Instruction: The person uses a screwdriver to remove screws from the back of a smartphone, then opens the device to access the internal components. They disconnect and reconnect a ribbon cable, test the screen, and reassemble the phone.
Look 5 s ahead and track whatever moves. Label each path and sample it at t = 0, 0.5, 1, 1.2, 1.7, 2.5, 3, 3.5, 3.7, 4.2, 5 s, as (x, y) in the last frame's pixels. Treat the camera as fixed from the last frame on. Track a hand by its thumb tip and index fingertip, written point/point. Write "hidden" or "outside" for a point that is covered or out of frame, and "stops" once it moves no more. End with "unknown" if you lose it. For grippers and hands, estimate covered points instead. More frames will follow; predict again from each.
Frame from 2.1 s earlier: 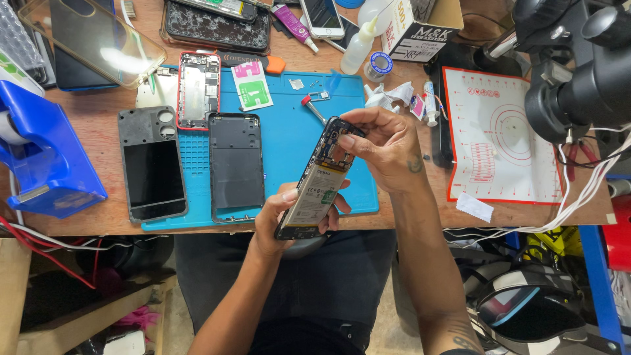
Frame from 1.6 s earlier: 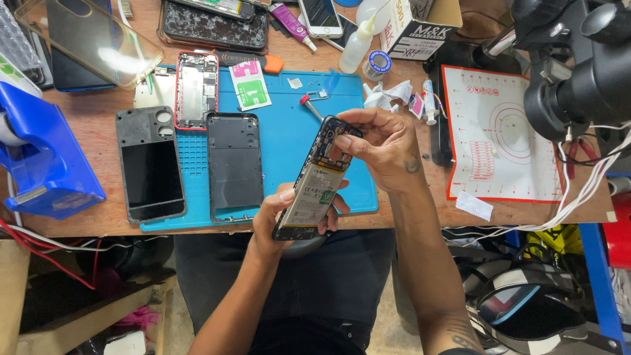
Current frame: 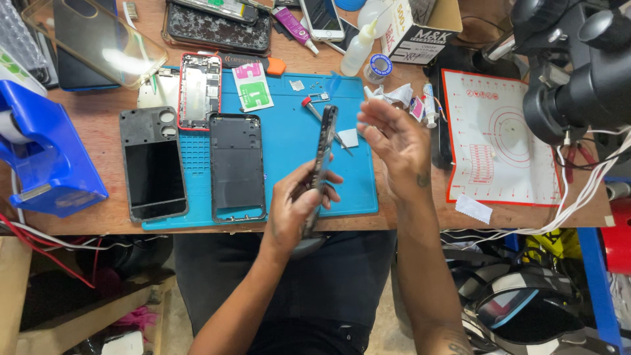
black smartphone with back cover removed: (319, 171) (330, 142) (331, 148) (331, 149) (333, 150) (332, 142) (326, 142) (322, 142) (324, 143) stops
left hand: (319, 190)/(330, 156) (350, 177)/(315, 128) (347, 186)/(317, 135) (346, 186)/(317, 135) (348, 188)/(320, 136) (317, 161)/(307, 130) (294, 156)/(298, 130) (291, 156)/(301, 138) stops
right hand: (369, 131)/(372, 105) (359, 156)/(355, 146) (356, 158)/(353, 155) (355, 158)/(352, 155) (357, 159)/(354, 156) (363, 152)/(348, 136) (328, 182)/(343, 139) (351, 152)/(339, 136) (350, 146)/(341, 134) (336, 144)/(372, 98) (343, 134)/(340, 98)

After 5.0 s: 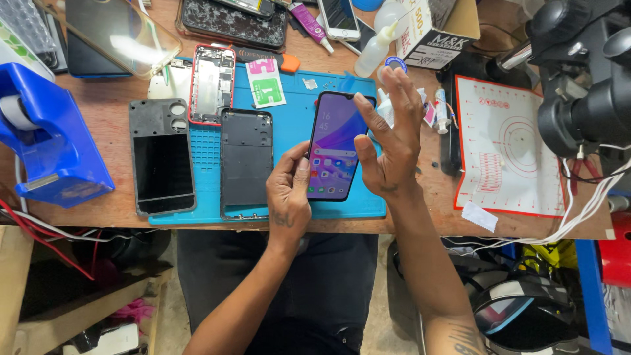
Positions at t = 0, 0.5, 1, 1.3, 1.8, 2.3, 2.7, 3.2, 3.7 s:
black smartphone with back cover removed: (337, 147) (341, 147) (362, 165) (358, 163) (354, 159) (351, 155) stops
left hand: (305, 159)/(314, 142) (307, 161)/(317, 143) (328, 170)/(339, 157) (325, 168)/(337, 155) (320, 164)/(330, 149) stops
right hand: (358, 137)/(354, 99) (404, 146)/(370, 143) (440, 129)/(410, 109) (446, 130)/(417, 106) (423, 122)/(395, 111) (386, 131)/(388, 106) (385, 127)/(387, 105) (392, 122)/(389, 110) (372, 136)/(384, 107)

